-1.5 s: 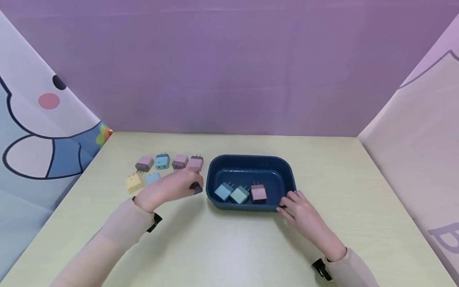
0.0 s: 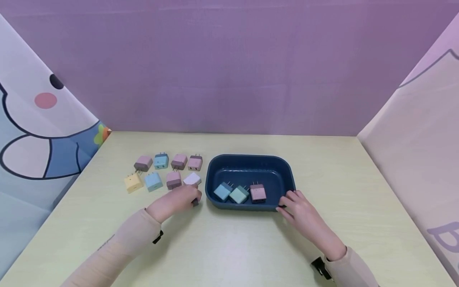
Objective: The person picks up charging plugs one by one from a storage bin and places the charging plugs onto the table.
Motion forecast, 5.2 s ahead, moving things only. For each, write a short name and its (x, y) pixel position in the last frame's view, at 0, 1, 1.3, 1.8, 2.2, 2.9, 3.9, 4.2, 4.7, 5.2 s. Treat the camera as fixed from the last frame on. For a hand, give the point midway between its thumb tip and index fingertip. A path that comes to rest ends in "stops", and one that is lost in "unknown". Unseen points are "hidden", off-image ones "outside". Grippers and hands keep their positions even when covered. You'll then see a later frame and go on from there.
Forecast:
left hand: (194, 204) (197, 200) (199, 193) (209, 186) (221, 183) (244, 184) (263, 199) (264, 199) (261, 199) (260, 201)

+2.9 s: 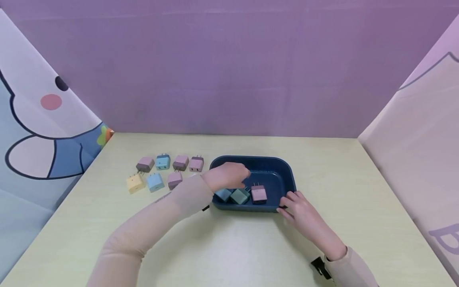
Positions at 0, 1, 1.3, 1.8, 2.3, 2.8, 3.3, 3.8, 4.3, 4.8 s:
pink charging plug: (259, 194) (259, 194) hidden hidden hidden (263, 197) (256, 197) (250, 198) (238, 198) (216, 196)
left hand: (245, 185) (263, 199) (264, 199) (261, 200) (261, 202) (265, 202) (256, 199) (252, 201) (238, 200) (219, 198)

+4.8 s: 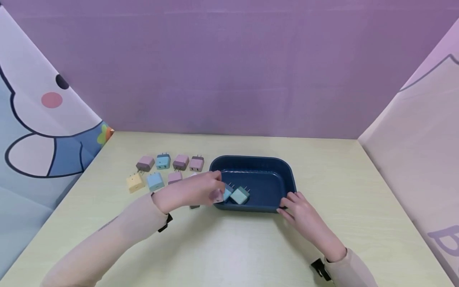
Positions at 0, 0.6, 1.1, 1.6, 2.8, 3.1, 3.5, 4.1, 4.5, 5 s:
pink charging plug: (217, 196) (195, 192) (185, 192) (180, 196) (176, 200) (176, 200) (176, 201) stops
left hand: (219, 198) (195, 194) (185, 196) (181, 199) (178, 202) (179, 202) (179, 202) (187, 193) (195, 189) (207, 186)

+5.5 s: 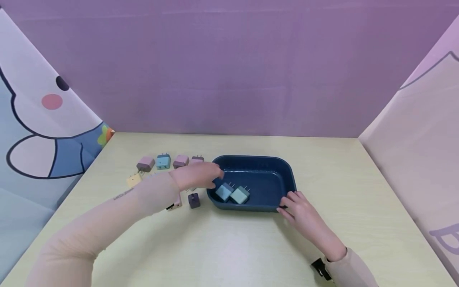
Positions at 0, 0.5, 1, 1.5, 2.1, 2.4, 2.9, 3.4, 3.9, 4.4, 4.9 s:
blue charging plug: (224, 191) (224, 191) (227, 193) (226, 194) (225, 194) (226, 192) (226, 190) (223, 187) (217, 184) (208, 181) (195, 180)
left hand: (217, 184) (227, 188) (228, 194) (228, 196) (225, 197) (225, 195) (224, 190) (223, 189) (218, 186) (208, 182) (196, 182)

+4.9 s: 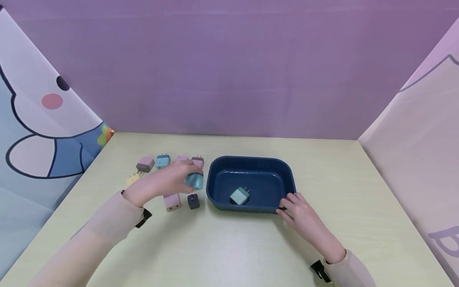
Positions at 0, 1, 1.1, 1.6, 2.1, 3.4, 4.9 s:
blue charging plug: (194, 181) (163, 186) (161, 187) (155, 193) (154, 197) (155, 201) (154, 197)
left hand: (195, 182) (164, 187) (162, 188) (156, 193) (155, 197) (156, 203) (199, 182)

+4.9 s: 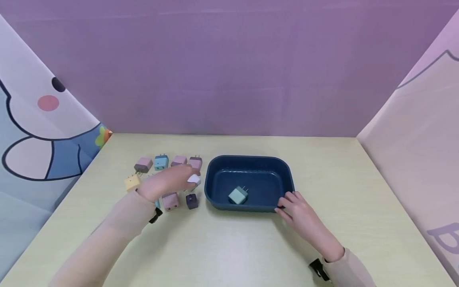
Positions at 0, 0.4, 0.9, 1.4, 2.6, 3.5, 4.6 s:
mint green charging plug: (238, 195) (238, 195) (238, 195) (238, 195) (237, 196) (235, 193) (232, 186)
left hand: (197, 182) (212, 182) (230, 182) (241, 188) (245, 194) (245, 192) (239, 186)

